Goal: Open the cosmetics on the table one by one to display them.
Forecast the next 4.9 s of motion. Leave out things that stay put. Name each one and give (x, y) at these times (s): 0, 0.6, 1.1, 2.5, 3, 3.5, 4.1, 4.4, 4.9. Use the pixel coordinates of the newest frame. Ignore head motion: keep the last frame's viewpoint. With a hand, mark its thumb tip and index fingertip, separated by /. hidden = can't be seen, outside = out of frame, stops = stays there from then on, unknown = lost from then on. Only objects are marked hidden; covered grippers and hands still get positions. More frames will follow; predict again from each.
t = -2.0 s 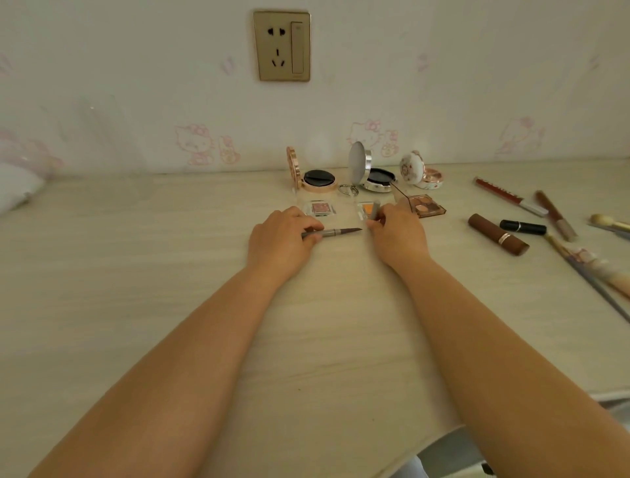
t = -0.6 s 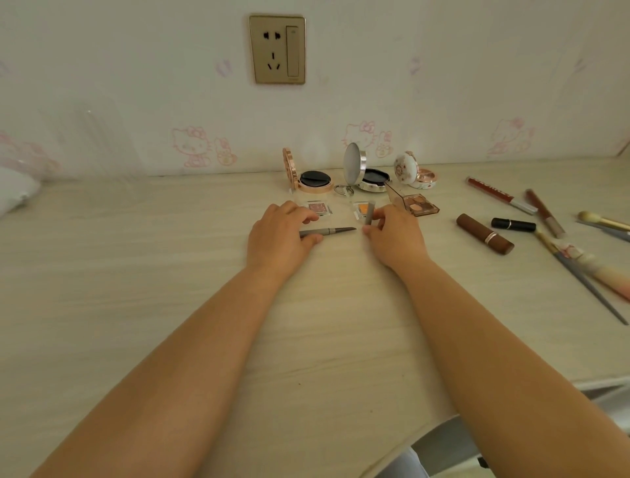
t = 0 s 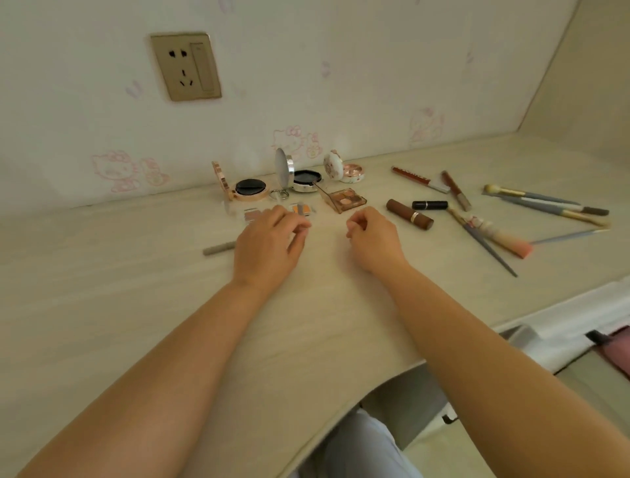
white eyeliner pen: (556, 205) (556, 205) hidden (539, 184) (288, 248) (256, 245) (276, 246) (251, 241) (270, 246)
dark gray eyeliner cap: (596, 211) (596, 211) (596, 211) (582, 179) (307, 239) (276, 233) (287, 236) (343, 217) (316, 218)
left hand: (297, 229)/(300, 226) (464, 212)/(467, 212) (501, 196)/(507, 199) (544, 181)/(525, 182) (285, 246)/(278, 244) (263, 244)/(254, 244) (270, 243)/(272, 259) (245, 239)/(254, 254) (268, 243)/(271, 233)
right hand: (350, 221)/(343, 221) (507, 224)/(501, 227) (567, 199)/(557, 198) (570, 175)/(572, 177) (316, 226)/(301, 237) (280, 221)/(269, 233) (296, 221)/(285, 237) (347, 208)/(334, 214) (319, 209)/(316, 212)

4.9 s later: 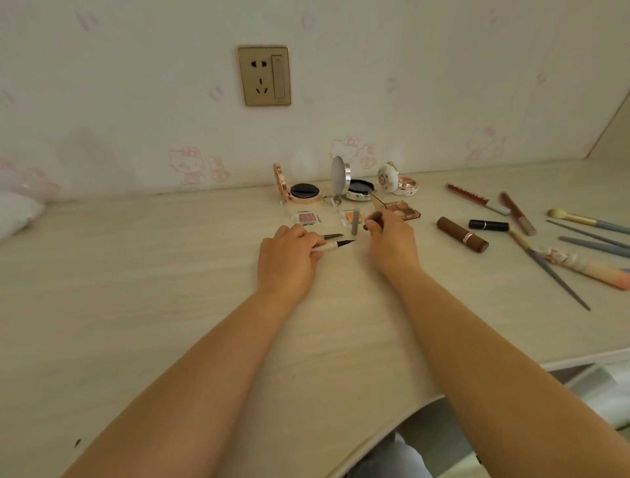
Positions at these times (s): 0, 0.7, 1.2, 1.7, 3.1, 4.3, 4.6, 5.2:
white eyeliner pen: (321, 248) (315, 250) (314, 248) (308, 251) stops
brown and rose-gold lipstick: (476, 242) (476, 242) (476, 242) (476, 242) (333, 233) (330, 269) (329, 270) (304, 240)
brown lipstick cap: (452, 229) (452, 229) (452, 229) (452, 229) (331, 204) (352, 252) (351, 253) (387, 237)
left hand: (320, 245)/(322, 236) (315, 244)/(314, 240) (317, 244)/(312, 236) (362, 255)/(364, 238) (344, 224)/(337, 224) (347, 268)/(343, 261) (348, 267)/(345, 266) (311, 248)/(309, 246)
right hand: (371, 218)/(367, 220) (359, 230)/(367, 227) (360, 232)/(368, 226) (435, 234)/(434, 231) (355, 234)/(354, 229) (355, 237)/(344, 259) (354, 238)/(342, 262) (390, 228)/(372, 241)

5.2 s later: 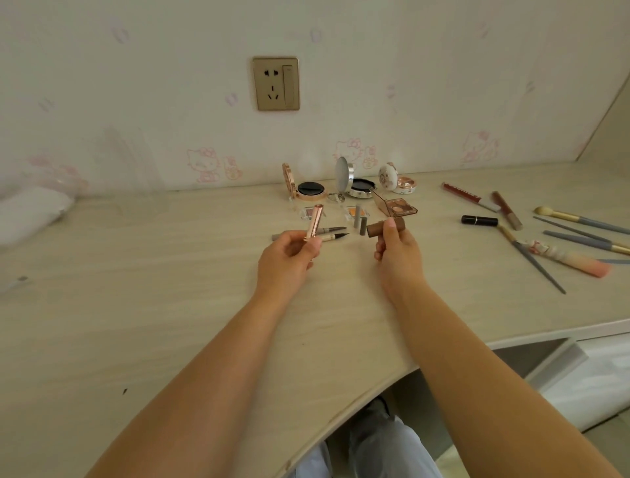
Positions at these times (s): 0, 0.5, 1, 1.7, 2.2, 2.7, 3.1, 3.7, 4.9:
brown and rose-gold lipstick: (311, 230) (297, 231) (302, 239) stops
brown lipstick cap: (385, 228) (338, 226) (327, 235) stops
black lipstick: (469, 220) (469, 220) (469, 220) (469, 220) (469, 220) (469, 220) (463, 220) (434, 228) (369, 240)
black lipstick cap: (487, 222) (487, 222) (487, 222) (487, 222) (487, 222) (487, 222) (484, 220) (455, 230) (417, 219)
long gray makeup brush with gold ferrule: (532, 259) (532, 259) (532, 259) (532, 259) (532, 259) (553, 281) (570, 257) (549, 247) (549, 247)
left hand: (318, 236)/(316, 234) (308, 237)/(297, 228) (311, 248)/(303, 239) (310, 247)/(298, 235) (296, 229)/(274, 219) (461, 234)/(470, 223) (471, 221)/(463, 207) (443, 231)/(444, 223) (377, 240)/(369, 239)
right hand: (388, 220)/(371, 231) (333, 225)/(333, 230) (322, 235)/(335, 235) (320, 240)/(334, 235) (356, 242)/(365, 230) (491, 243)/(484, 239) (503, 231)/(498, 223) (451, 230)/(452, 220) (417, 216)/(409, 217)

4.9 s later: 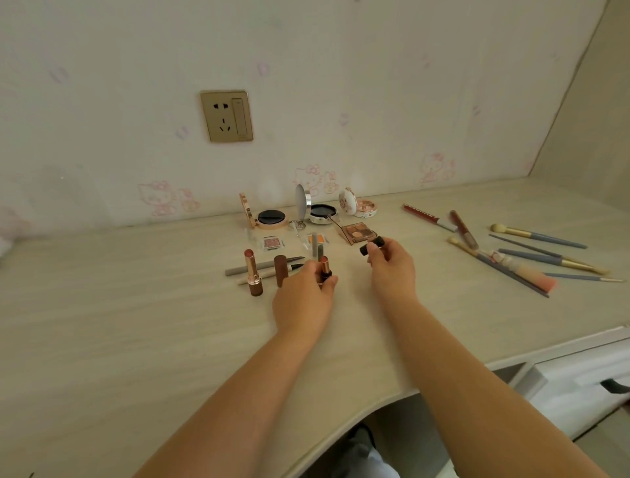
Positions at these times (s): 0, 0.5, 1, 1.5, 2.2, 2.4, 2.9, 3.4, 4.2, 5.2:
black lipstick cap: (372, 246) (345, 258) (345, 258) (346, 257) (346, 257) (346, 257) (346, 257) (346, 257) (346, 257) hidden
peach-pink lip gloss tube: (537, 278) (537, 278) (537, 278) (537, 278) (517, 261) (461, 258) (366, 274) (364, 276) (360, 272) (400, 255)
white bunny-shaped lip gloss cap: (502, 260) (502, 260) (502, 260) (502, 260) (494, 247) (479, 221) (407, 257) (403, 258) (406, 258) (438, 252)
left hand: (332, 271)/(325, 269) (331, 264)/(322, 257) (334, 268)/(315, 254) (392, 274)/(383, 269) (453, 266)/(454, 269) (450, 257)/(444, 252) (368, 278)/(362, 269) (366, 267)/(362, 274) (360, 262)/(355, 272) (399, 253)/(392, 244)
right hand: (373, 242)/(365, 244) (342, 253)/(344, 249) (342, 260)/(350, 252) (424, 255)/(418, 249) (512, 258)/(520, 251) (465, 239)/(461, 240) (384, 250)/(387, 269) (383, 252)/(384, 268) (391, 249)/(389, 265) (429, 257)/(427, 245)

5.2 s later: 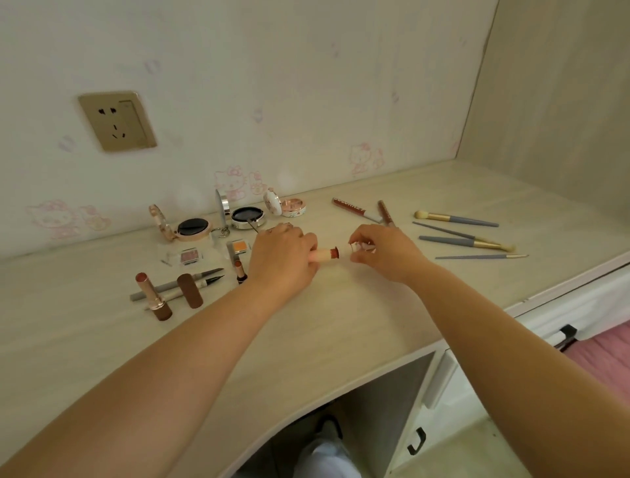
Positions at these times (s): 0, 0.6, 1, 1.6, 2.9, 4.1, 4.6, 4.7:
peach-pink lip gloss tube: (318, 255) (299, 243) (300, 243) (299, 244) (296, 246) hidden hidden hidden
white bunny-shaped lip gloss cap: (361, 246) (334, 235) (332, 237) (329, 240) (327, 242) (335, 239) stops
red lip gloss tube with white lettering: (348, 207) (348, 207) (348, 207) (348, 207) (348, 207) (355, 210) (361, 194) (362, 189)
silver lip gloss applicator cap: (373, 217) (373, 217) (373, 217) (373, 217) (373, 217) (371, 214) (382, 194) (386, 183)
left hand: (317, 254)/(311, 244) (285, 243)/(280, 243) (291, 243)/(286, 237) (299, 246)/(294, 235) (293, 247)/(286, 238) (340, 208)/(354, 195) (363, 191)/(360, 186) (364, 186)/(359, 181)
right hand: (349, 253)/(348, 241) (332, 235)/(328, 228) (326, 238)/(324, 231) (323, 242)/(319, 233) (325, 242)/(319, 233) (371, 206)/(372, 203) (374, 193)/(374, 192) (380, 180)/(376, 182)

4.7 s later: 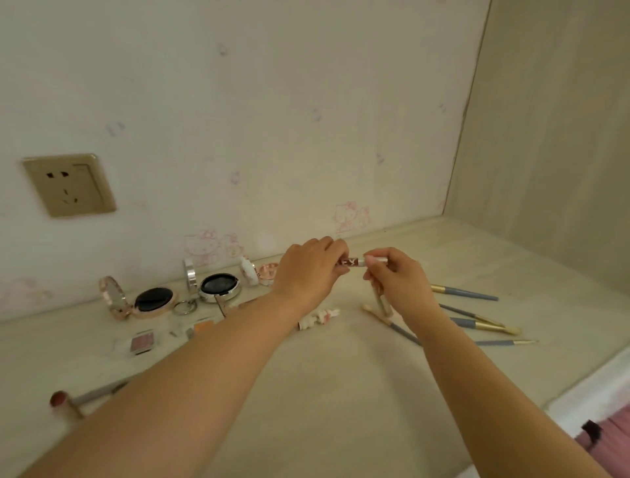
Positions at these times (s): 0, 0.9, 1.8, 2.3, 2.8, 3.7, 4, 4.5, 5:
red lip gloss tube with white lettering: (348, 262) (180, 467) (151, 474) (144, 476) (145, 474) (205, 458) (302, 376) (307, 341) (299, 342)
silver lip gloss applicator cap: (374, 260) (197, 472) (195, 468) (182, 474) (197, 463) (258, 423) (339, 366) (338, 331) (340, 330)
left hand: (350, 261)/(343, 254) outside/(174, 461) outside/(159, 465) outside/(152, 466) outside/(144, 471) (209, 465)/(205, 448) (296, 376)/(297, 357) (290, 338)/(294, 322) (278, 342)/(291, 321)
right hand: (368, 254)/(363, 256) (216, 425)/(208, 439) (185, 455)/(190, 440) (194, 443)/(190, 452) (200, 456)/(197, 442) (253, 415)/(251, 401) (332, 369)/(329, 358) (340, 331)/(334, 320) (342, 326)/(336, 315)

